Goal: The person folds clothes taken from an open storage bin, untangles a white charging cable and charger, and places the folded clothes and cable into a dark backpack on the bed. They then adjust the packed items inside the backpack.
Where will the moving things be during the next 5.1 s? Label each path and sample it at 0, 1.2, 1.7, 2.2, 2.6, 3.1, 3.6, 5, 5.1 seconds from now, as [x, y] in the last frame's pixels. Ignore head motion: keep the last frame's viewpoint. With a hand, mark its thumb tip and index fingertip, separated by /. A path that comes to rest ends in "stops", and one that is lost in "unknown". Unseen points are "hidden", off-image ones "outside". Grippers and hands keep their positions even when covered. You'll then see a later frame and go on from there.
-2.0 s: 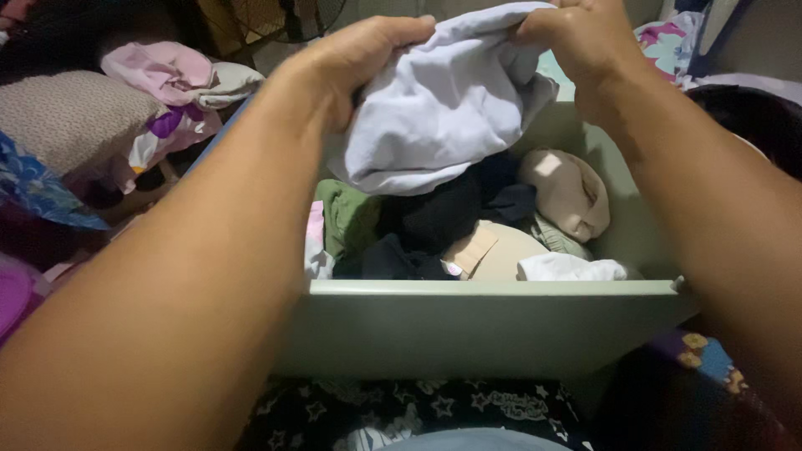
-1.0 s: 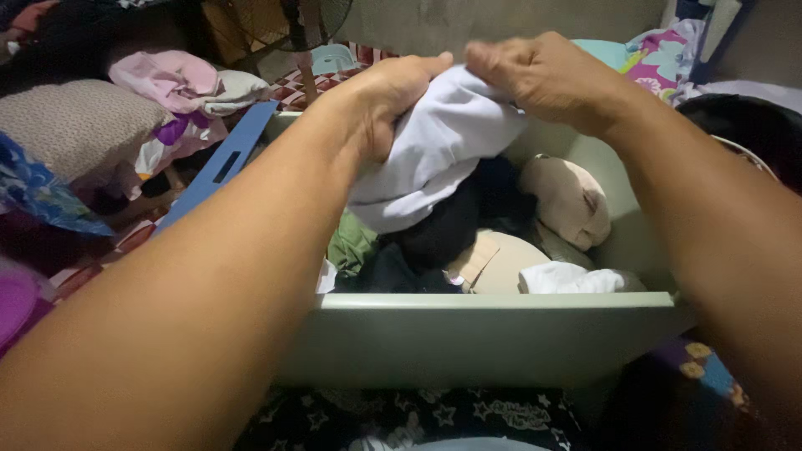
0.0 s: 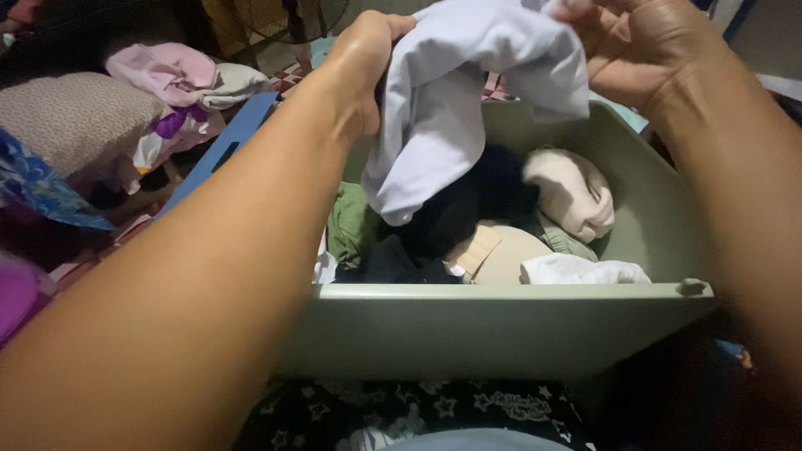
white garment: [451, 94] [466, 102] [482, 116] [440, 105] [462, 104] [465, 142] [478, 137] [497, 136] [509, 137]
left hand: [424, 14]/[455, 40] outside/[486, 7] outside/[477, 8] outside outside [491, 17]/[452, 10] [511, 15]/[474, 5] [494, 3]/[503, 45] [501, 8]/[512, 58]
right hand: outside outside outside outside/[466, 39] outside outside/[478, 16] outside outside/[482, 42] outside/[493, 27]

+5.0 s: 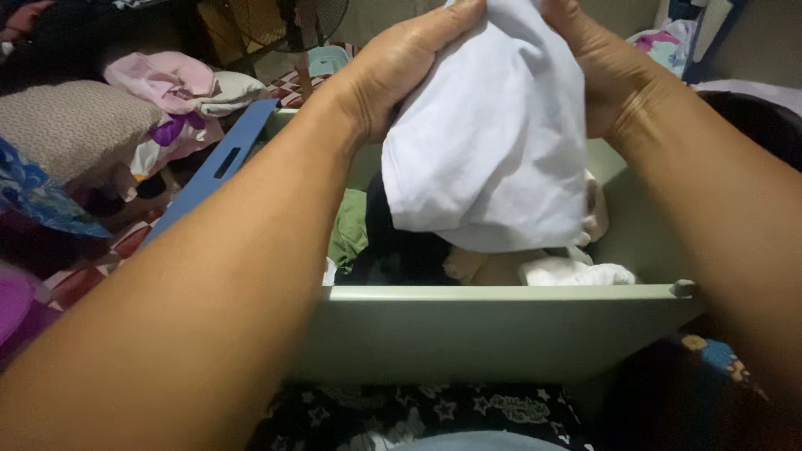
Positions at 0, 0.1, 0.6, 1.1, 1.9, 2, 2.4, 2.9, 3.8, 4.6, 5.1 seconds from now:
white garment: [489, 138] [499, 139] [497, 160] [444, 77] [476, 76] [477, 84] [477, 114] [454, 138] [522, 101] [310, 135] [310, 221]
left hand: [484, 7]/[494, 48] [491, 12]/[502, 62] [489, 66]/[476, 97] outside [412, 11]/[429, 37] [428, 4]/[417, 34] [484, 6]/[507, 50] [464, 13]/[439, 35] [548, 40]/[508, 75] [301, 111]/[323, 67] [292, 189]/[311, 178]
right hand: outside/[473, 45] outside/[484, 31] [513, 16]/[510, 37] outside/[495, 49] outside outside/[492, 13] outside/[454, 32] [477, 10]/[449, 39] outside/[512, 2] [396, 245]/[350, 191] [443, 195]/[417, 202]

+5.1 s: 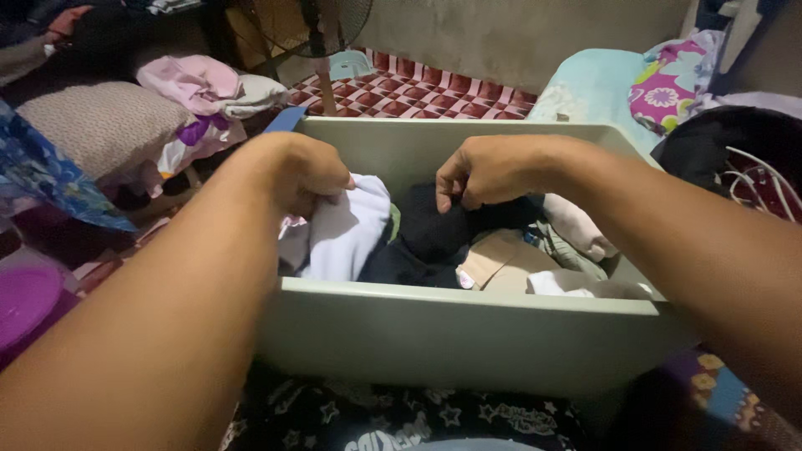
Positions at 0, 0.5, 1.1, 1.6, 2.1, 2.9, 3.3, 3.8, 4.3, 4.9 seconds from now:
white garment: [345, 228] [338, 228] [371, 233] stops
black underwear: [407, 266] [396, 268] [438, 166] [464, 132] [508, 126] [482, 76] [474, 80] [448, 77] [441, 80] [456, 61]
left hand: [324, 196]/[342, 185] [331, 174]/[328, 169] [415, 108]/[423, 184] [432, 118]/[445, 122] [454, 160]/[462, 140] [436, 110]/[408, 63] [381, 31]/[411, 47] [347, 30]/[360, 30] [292, 11]/[273, 23] [302, 4]/[321, 3]
right hand: [473, 205]/[447, 211] [403, 284]/[378, 272] [487, 80]/[470, 88] outside outside/[557, 9] [546, 0]/[517, 7] outside/[535, 12] [570, 9]/[554, 6] [609, 27]/[611, 27] [609, 1]/[605, 5]

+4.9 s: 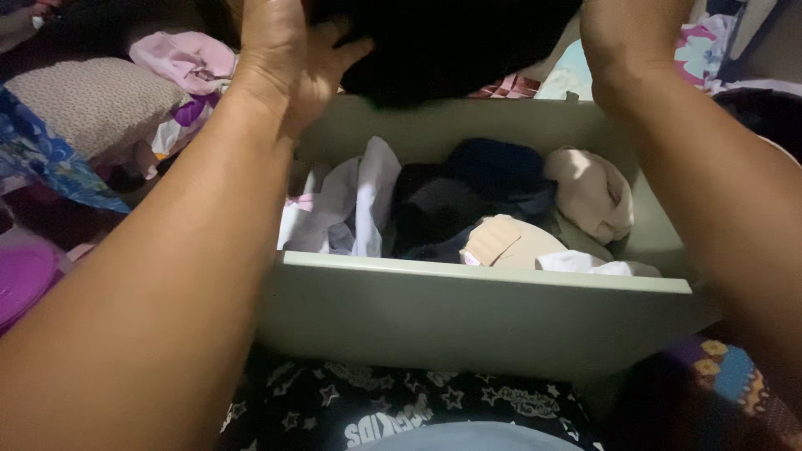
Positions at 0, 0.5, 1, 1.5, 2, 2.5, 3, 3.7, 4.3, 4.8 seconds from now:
white garment: [363, 200] [363, 200] [363, 200] [363, 200] [363, 200] [363, 200] [363, 200] [363, 200] [363, 200] [375, 220]
black underwear: [451, 44] [427, 112] [403, 114] [445, 139] [461, 140] [417, 104] [414, 103] [405, 53] [502, 74] [492, 85]
left hand: outside outside/[344, 12] outside [298, 3]/[312, 18] [449, 85]/[434, 101] [390, 9]/[397, 12] outside outside [410, 160]/[356, 154] [388, 191]/[378, 193]
right hand: outside [492, 75]/[459, 79] [485, 4]/[427, 51] [473, 22]/[440, 53] [500, 12]/[450, 58] [471, 10]/[449, 72] [471, 19]/[481, 59] outside/[473, 58] [517, 10]/[490, 25] [507, 21]/[485, 36]

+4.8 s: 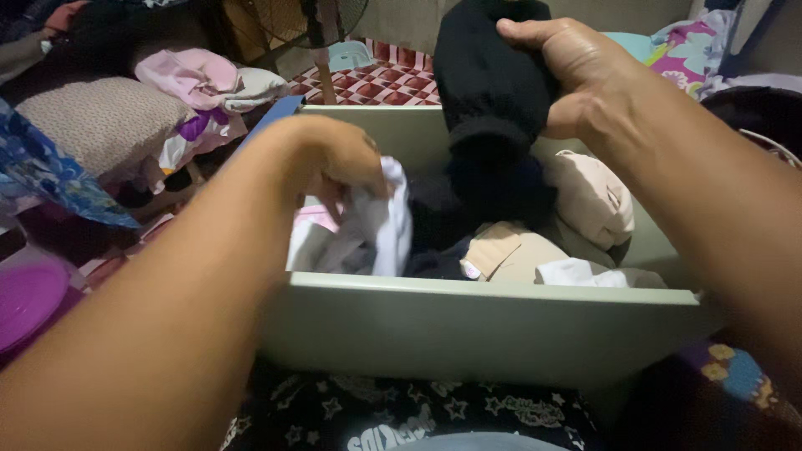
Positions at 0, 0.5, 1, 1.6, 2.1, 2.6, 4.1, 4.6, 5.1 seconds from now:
white garment: [378, 223] [370, 227] [375, 236] [381, 246] stops
black underwear: [491, 85] [412, 102] [358, 225] [325, 248] [319, 245] [360, 240] stops
small black cloth: [435, 264] [435, 264] [435, 264] [435, 264] [423, 262] [468, 99] [407, 249] stops
rolled black garment: [436, 213] [436, 213] [436, 213] [436, 213] [436, 213] [436, 213] [456, 148] [395, 218] [398, 230]
navy blue garment: [497, 166] [497, 166] [497, 166] [497, 166] [497, 166] [497, 166] [497, 166] [497, 166] [471, 193]
left hand: [391, 194]/[381, 196] [381, 209]/[373, 223] [363, 69]/[358, 83] [387, 241]/[374, 252] [382, 212]/[371, 236] [386, 68]/[408, 115] [386, 200]/[386, 197] [432, 210]/[428, 203] [430, 175]/[423, 172]
right hand: [504, 21]/[482, 36] [427, 68]/[398, 84] [380, 189]/[389, 223] [428, 138]/[435, 148] [445, 292]/[397, 277] [488, 64]/[472, 82] [436, 138]/[465, 118] [513, 131]/[521, 131] [458, 169]/[479, 185]

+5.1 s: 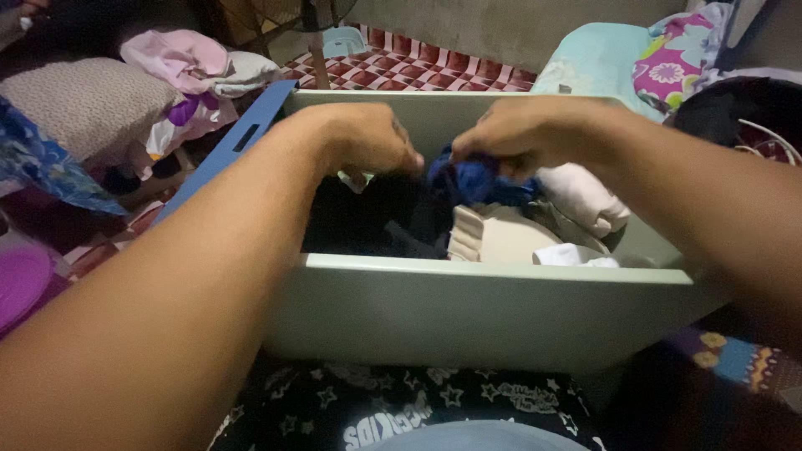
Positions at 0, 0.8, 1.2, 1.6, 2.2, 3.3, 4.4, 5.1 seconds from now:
navy blue garment: [470, 179] [459, 196] [459, 202] [459, 194] [459, 192] hidden [424, 170] [424, 170]
white sock: [576, 257] [576, 257] [576, 257] [576, 257] [582, 220] [436, 249] [438, 194] [438, 194]
gray-green storage bin: [471, 263] [471, 263] [471, 263] [471, 263] [471, 263] [471, 263] [444, 231] [417, 212]
left hand: [425, 163]/[418, 160] [448, 218]/[445, 193] [447, 218]/[438, 201] [448, 219]/[442, 198] [452, 218]/[446, 196] [426, 178]/[431, 174] [242, 161]/[218, 164] [214, 194]/[185, 191]
right hand: [453, 158]/[474, 174] [515, 174]/[518, 175] [486, 254]/[496, 246] [558, 222]/[542, 214] [563, 228]/[542, 224] [434, 256]/[406, 256] [646, 169]/[646, 199] [648, 129]/[642, 165]

